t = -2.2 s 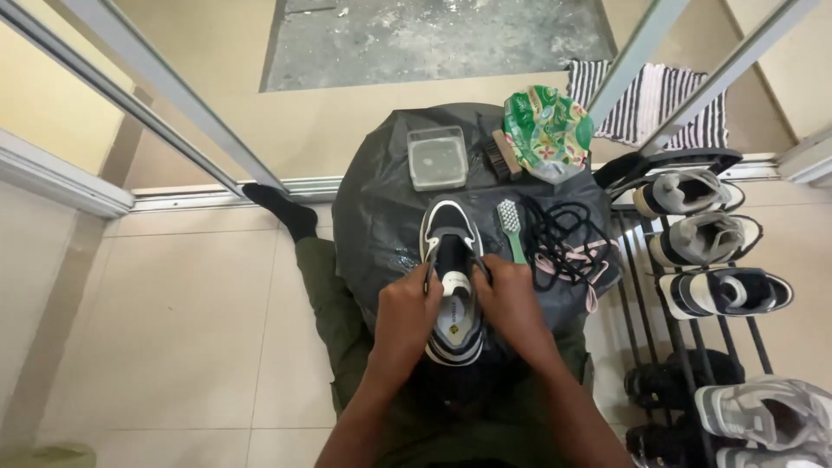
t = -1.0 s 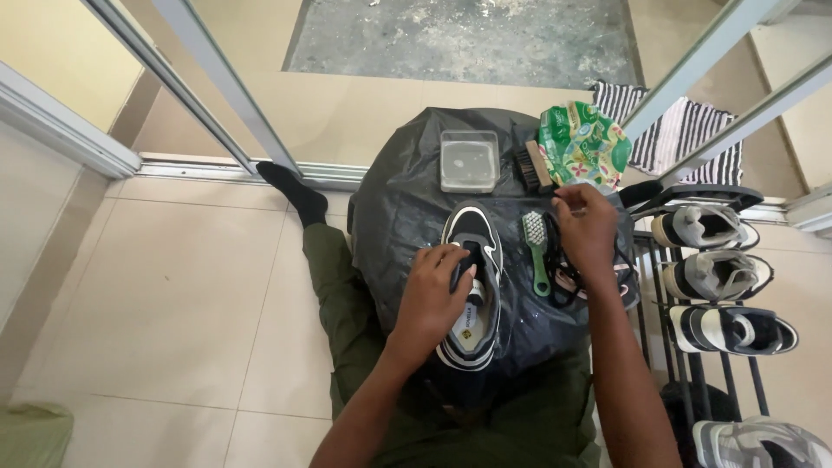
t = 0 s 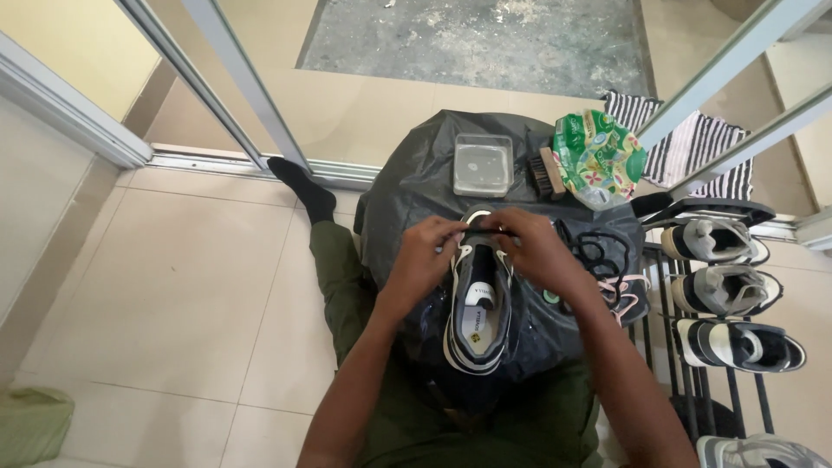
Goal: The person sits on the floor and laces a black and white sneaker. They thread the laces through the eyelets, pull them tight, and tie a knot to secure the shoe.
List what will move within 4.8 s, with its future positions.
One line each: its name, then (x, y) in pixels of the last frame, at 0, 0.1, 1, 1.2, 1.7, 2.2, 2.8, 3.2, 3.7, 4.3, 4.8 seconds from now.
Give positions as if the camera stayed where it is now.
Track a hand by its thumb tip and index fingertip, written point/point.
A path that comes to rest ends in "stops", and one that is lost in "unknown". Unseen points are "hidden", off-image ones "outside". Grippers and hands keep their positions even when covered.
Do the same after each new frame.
black shoelace: (478, 230) (486, 223) (478, 219) (489, 199) (466, 206) (450, 219) (439, 228) (437, 232) (433, 238) (439, 233) (433, 238)
left hand: (457, 239)/(469, 227) (442, 226)/(449, 215) (396, 192)/(395, 178) (478, 209)/(478, 192) (474, 244)/(464, 225) (460, 275)/(457, 254) (455, 264)/(456, 249) (454, 261)/(457, 248) (449, 258)/(451, 246) (463, 256)/(461, 249) (464, 256)/(468, 251)
right hand: (495, 238)/(485, 225) (519, 236)/(509, 223) (596, 199)/(588, 153) (497, 223)/(496, 216) (474, 223)/(475, 217) (464, 244)/(465, 239) (466, 238)/(462, 239) (458, 245)/(459, 240) (457, 244)/(455, 236) (461, 240)/(463, 233) (459, 240)/(459, 240)

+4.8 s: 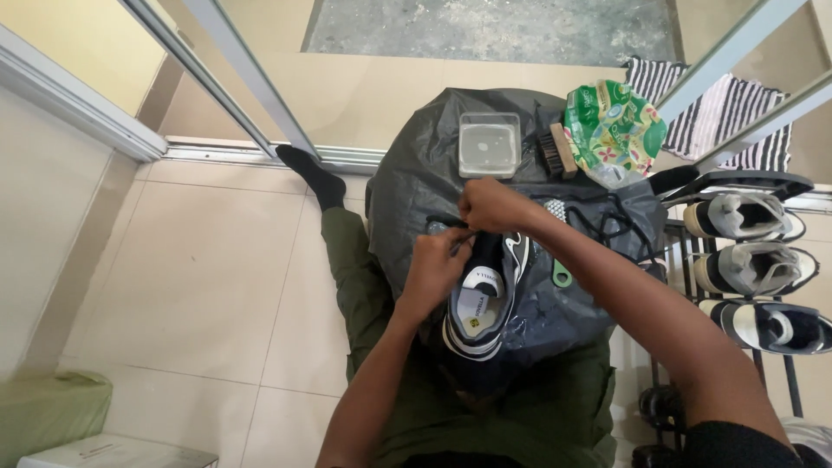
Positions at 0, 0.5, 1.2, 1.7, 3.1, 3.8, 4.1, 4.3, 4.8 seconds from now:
black shoelace: (442, 224) (443, 221) (443, 222) (446, 216) (446, 231) (485, 317) (515, 267) (538, 246) (602, 199)
left hand: (472, 243)/(476, 238) (472, 245)/(476, 237) (472, 241)/(469, 228) (476, 241)/(474, 220) (473, 244)/(469, 219) (469, 246)/(474, 222) (467, 239)/(476, 221) (473, 261)/(485, 228) (481, 261)/(492, 249)
right hand: (469, 225)/(469, 225) (469, 226)/(465, 221) (475, 226)/(476, 224) (484, 246)/(491, 241) (501, 284)/(494, 270) (493, 394)/(487, 387) (598, 262)/(601, 261) (622, 215)/(629, 216) (625, 193)/(632, 190)

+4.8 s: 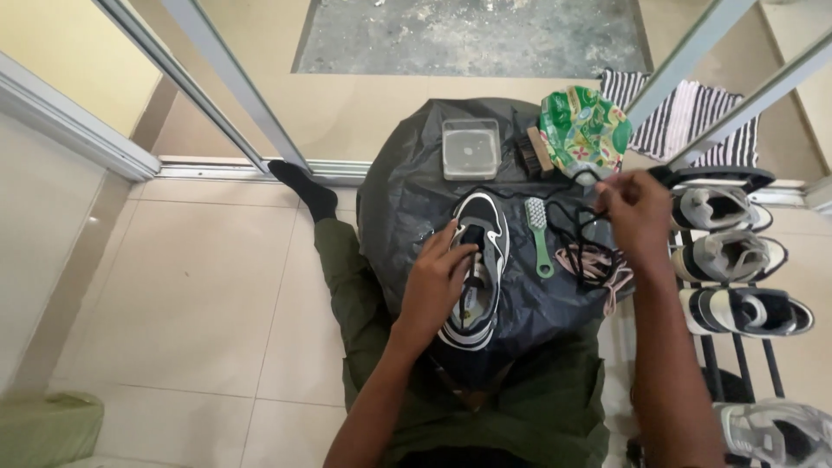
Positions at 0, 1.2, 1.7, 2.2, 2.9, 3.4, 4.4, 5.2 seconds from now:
black and white sneaker: (474, 269) (469, 288) (469, 288) (476, 275) stops
black shoelace: (578, 195) (512, 259) (536, 280) (543, 238) (512, 217) (511, 221) (506, 214) (512, 229)
left hand: (467, 256)/(477, 245) (447, 191)/(449, 165) (566, 155)/(579, 136) (492, 230)/(489, 241) (482, 243)/(488, 237) (482, 245)/(486, 235) (493, 256)/(495, 252) (488, 246)/(493, 244)
right hand: (599, 189)/(605, 186) (614, 361)/(602, 319) (560, 318)/(560, 303) (523, 249)/(532, 244) (499, 233)/(505, 242) (496, 236)/(500, 232) (493, 265)/(498, 253) (500, 260)/(503, 252)

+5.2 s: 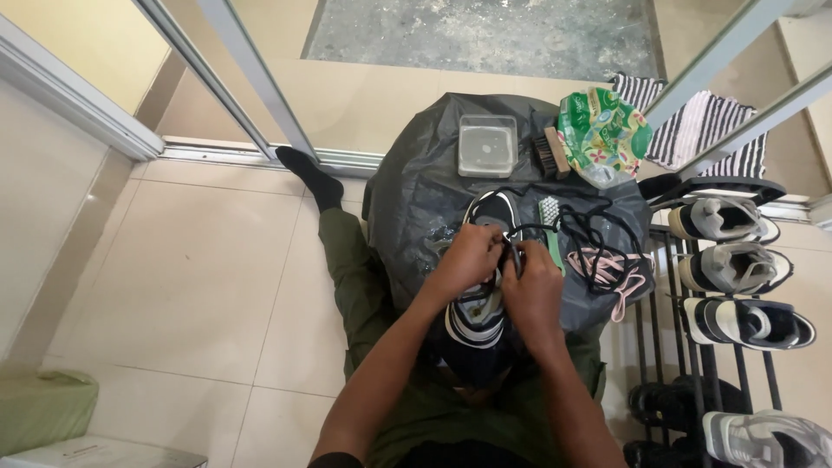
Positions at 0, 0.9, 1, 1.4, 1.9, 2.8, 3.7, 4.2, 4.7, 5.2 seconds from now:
black shoelace: (523, 227) (524, 229) (525, 224) (505, 250) (501, 245) (509, 206) (512, 269) (515, 221) (494, 290) (503, 310)
left hand: (498, 244)/(502, 242) (497, 262)/(494, 256) (493, 272)/(494, 270) (487, 332)/(475, 343) (477, 276)/(474, 269) (468, 261)/(461, 237) (472, 257)/(466, 225) (474, 252)/(488, 210) (475, 249)/(459, 222) (481, 240)/(468, 226)
right hand: (511, 259)/(514, 250) (508, 256)/(512, 250) (511, 255)/(512, 250) (507, 257)/(516, 239) (510, 285)/(496, 271) (480, 268)/(486, 275) (512, 344)/(507, 338) (490, 287)/(505, 280) (502, 392)/(491, 389) (533, 410)/(544, 408)

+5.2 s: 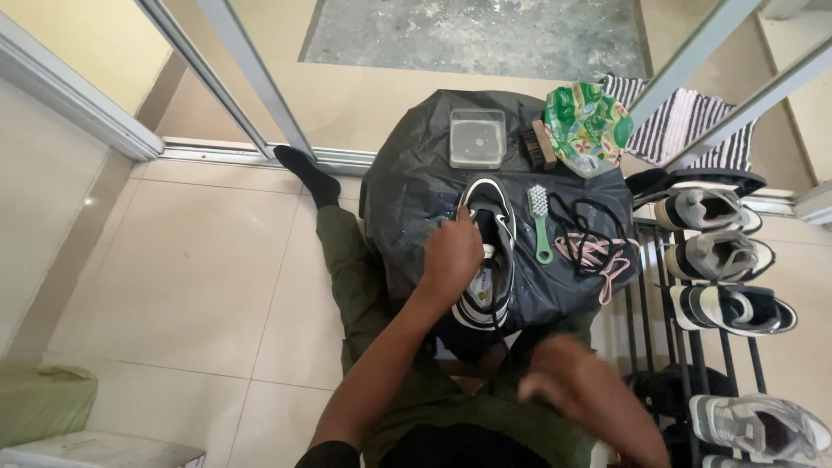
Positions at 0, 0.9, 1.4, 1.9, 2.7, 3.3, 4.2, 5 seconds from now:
black and white sneaker: (485, 255) (485, 258) (487, 246) (489, 232) stops
black shoelace: (495, 296) (489, 287) (487, 286) (489, 270) (485, 272) (512, 245) (518, 172) (545, 127)
left hand: (474, 230)/(462, 217) (475, 249)/(464, 234) (476, 230)/(470, 228) (472, 220)/(465, 219) (479, 284)/(453, 232) (462, 281)/(468, 263) (570, 50)/(567, 33) outside
right hand: (524, 391)/(535, 389) (469, 245)/(484, 253) (492, 217)/(484, 228) (487, 269)/(492, 283) (499, 267)/(508, 269) (553, 283)/(550, 271) (619, 91)/(619, 72) outside/(653, 21)

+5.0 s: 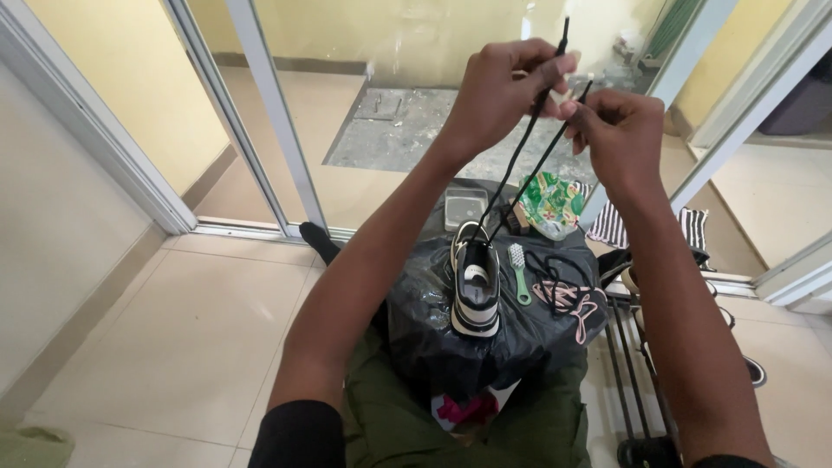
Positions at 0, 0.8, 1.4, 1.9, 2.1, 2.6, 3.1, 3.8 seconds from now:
black shoelace: (507, 189) (485, 295) (484, 288) (492, 284) (489, 287) (492, 316) (495, 336) (491, 336)
left hand: (571, 66)/(572, 75) (451, 317)/(468, 318) (468, 267)/(458, 260) (463, 271)/(459, 258) (465, 273)/(457, 260) (490, 280)/(480, 270) (490, 309)/(491, 302) (478, 287)/(471, 281)
right hand: (563, 107)/(570, 126) (528, 317)/(509, 312) (470, 249)/(467, 249) (491, 235)/(494, 238) (495, 244)/(495, 241) (498, 283)/(496, 265) (498, 275)/(502, 276) (496, 274)/(500, 270)

